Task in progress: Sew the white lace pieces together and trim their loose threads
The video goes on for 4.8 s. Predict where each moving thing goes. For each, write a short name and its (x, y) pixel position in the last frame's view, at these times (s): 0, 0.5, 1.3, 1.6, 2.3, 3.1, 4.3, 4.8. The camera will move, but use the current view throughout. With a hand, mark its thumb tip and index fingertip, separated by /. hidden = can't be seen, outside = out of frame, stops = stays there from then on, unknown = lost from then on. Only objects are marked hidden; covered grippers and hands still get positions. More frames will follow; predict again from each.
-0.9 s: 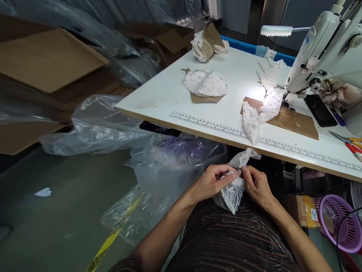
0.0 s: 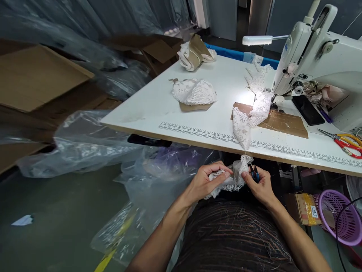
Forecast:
blue-handled thread snips: (254, 173) (294, 190) (288, 181) (272, 173) hidden hidden (253, 179) (253, 182)
white lace piece: (233, 178) (280, 193) (267, 191) (263, 189) (237, 194) (235, 191) (242, 186) (241, 189)
white lace piece: (242, 128) (243, 152) (239, 149) stops
left hand: (230, 173)/(232, 175) (266, 179)/(260, 179) (264, 181)/(257, 180) (258, 183)/(255, 184) (241, 179)/(239, 182) (243, 180)/(238, 184) (243, 177)/(241, 177) (241, 181)/(239, 181)
right hand: (241, 173)/(248, 183) (280, 186)/(282, 196) (280, 181)/(270, 180) (280, 171)/(267, 186) (250, 173)/(251, 186) (246, 174)/(247, 185) (242, 181)/(243, 188) (241, 185)/(247, 188)

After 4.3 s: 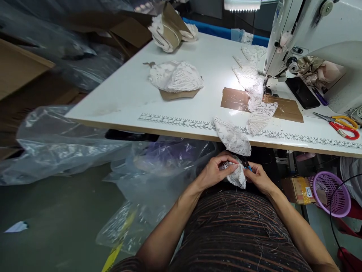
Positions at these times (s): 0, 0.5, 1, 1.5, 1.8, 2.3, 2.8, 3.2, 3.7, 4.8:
blue-handled thread snips: (249, 167) (248, 170) (251, 169) (258, 163) (256, 165) (248, 207) hidden hidden hidden hidden
white lace piece: (236, 174) (235, 177) (235, 180) (230, 170) (221, 167) stops
white lace piece: (232, 137) (232, 137) (232, 137) (232, 137) (232, 140) (239, 179) (230, 187) (228, 185) (229, 183) (235, 190)
left hand: (238, 165)/(237, 166) (237, 170)/(235, 170) (229, 181)/(224, 178) (231, 163)/(231, 159) (210, 148)/(210, 145) (236, 185)/(242, 187) (236, 180)/(233, 178) (233, 176)/(232, 179) (234, 172)/(230, 178) (239, 178)/(236, 179)
right hand: (237, 170)/(239, 176) (237, 173)/(243, 176) (241, 175)/(244, 176) (247, 158)/(246, 156) (242, 161)/(242, 166) (234, 211)/(235, 217) (243, 168)/(247, 186) (236, 167)/(239, 180) (240, 169)/(242, 176) (245, 179)/(243, 188)

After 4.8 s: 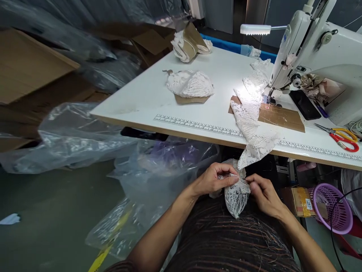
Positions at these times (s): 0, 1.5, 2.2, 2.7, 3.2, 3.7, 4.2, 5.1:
blue-handled thread snips: hidden (261, 178) (257, 177) (255, 180) (255, 180) (253, 181) (258, 176) (260, 174)
white lace piece: (236, 193) (242, 192) (247, 196) (241, 192) (239, 189) (238, 187) (238, 177) (240, 175)
left hand: (242, 181)/(237, 183) (232, 184)/(230, 177) (251, 182)/(247, 183) (247, 180)/(237, 179) (241, 175)/(234, 176) (239, 176)/(230, 175) (240, 173)/(237, 162) (240, 175)/(236, 176)
right hand: (247, 182)/(244, 192) (251, 180)/(252, 184) (247, 177)/(243, 181) (243, 185)/(239, 185) (245, 181)/(242, 177) (240, 179)/(246, 182) (244, 174)/(249, 176) (247, 172)/(249, 173)

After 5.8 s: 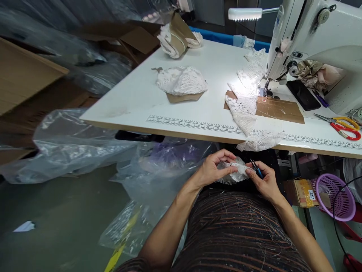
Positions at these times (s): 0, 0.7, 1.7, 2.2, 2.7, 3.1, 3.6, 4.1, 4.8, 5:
blue-handled thread snips: (257, 170) (334, 121) (267, 159) (252, 164) (252, 167) (253, 162) (255, 157) (257, 152) (255, 185) (257, 185)
white lace piece: (259, 141) (294, 133) (298, 128) stops
white lace piece: (242, 114) (242, 114) (242, 114) (242, 114) (242, 114) (242, 114) (242, 114) (235, 126) (235, 174) (238, 181)
left hand: (237, 169)/(235, 160) (241, 149)/(245, 149) (233, 167)/(230, 156) (237, 170)/(240, 168) (242, 171)/(238, 166) (239, 169)/(239, 170) (237, 167)/(234, 177) (244, 140)/(239, 131) (231, 164)/(237, 157) (247, 172)/(245, 174)
right hand: (245, 170)/(243, 169) (320, 117)/(313, 119) (256, 157)/(249, 159) (242, 164)/(237, 169) (246, 165)/(244, 176) (238, 160)/(245, 174) (236, 164)/(242, 174) (246, 146)/(246, 159) (237, 190)/(241, 196) (241, 189)/(244, 195)

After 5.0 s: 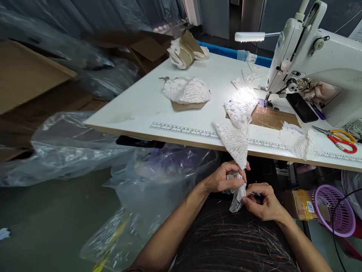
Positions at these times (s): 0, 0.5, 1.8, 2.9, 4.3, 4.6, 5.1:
blue-handled thread snips: (256, 196) hidden (271, 171) (249, 180) (251, 181) stops
white lace piece: (237, 192) (237, 186) (260, 178) (237, 187) (235, 182) (233, 181) (238, 184)
left hand: (246, 183)/(244, 184) (240, 175)/(242, 177) (231, 183)/(232, 175) (242, 182)/(234, 184) (236, 176)/(234, 175) (235, 178)/(230, 172) (239, 178)/(239, 175)
right hand: (239, 200)/(242, 206) (245, 167)/(247, 182) (262, 170)/(263, 177) (238, 183)/(238, 182) (242, 182)/(244, 184) (243, 179)/(244, 180) (247, 184)/(244, 177)

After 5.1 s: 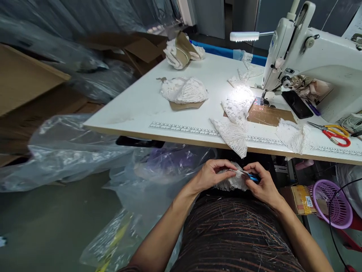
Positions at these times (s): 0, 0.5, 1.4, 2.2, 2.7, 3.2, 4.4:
blue-handled thread snips: (251, 176) (272, 171) (287, 101) (287, 127) (278, 138) (270, 147) (295, 137)
white lace piece: (237, 178) (252, 181) (256, 117) (264, 121) (256, 121) (255, 123) (271, 137)
left hand: (238, 174)/(238, 171) (255, 172)/(249, 171) (257, 109)/(249, 113) (256, 131)/(258, 132) (239, 134)/(242, 127) (245, 136)/(250, 132) (265, 130)/(259, 135)
right hand: (246, 179)/(243, 172) (259, 173)/(256, 168) (279, 97)/(278, 100) (279, 126)/(271, 122) (282, 142)/(269, 123) (276, 147)/(259, 130) (273, 135)/(267, 143)

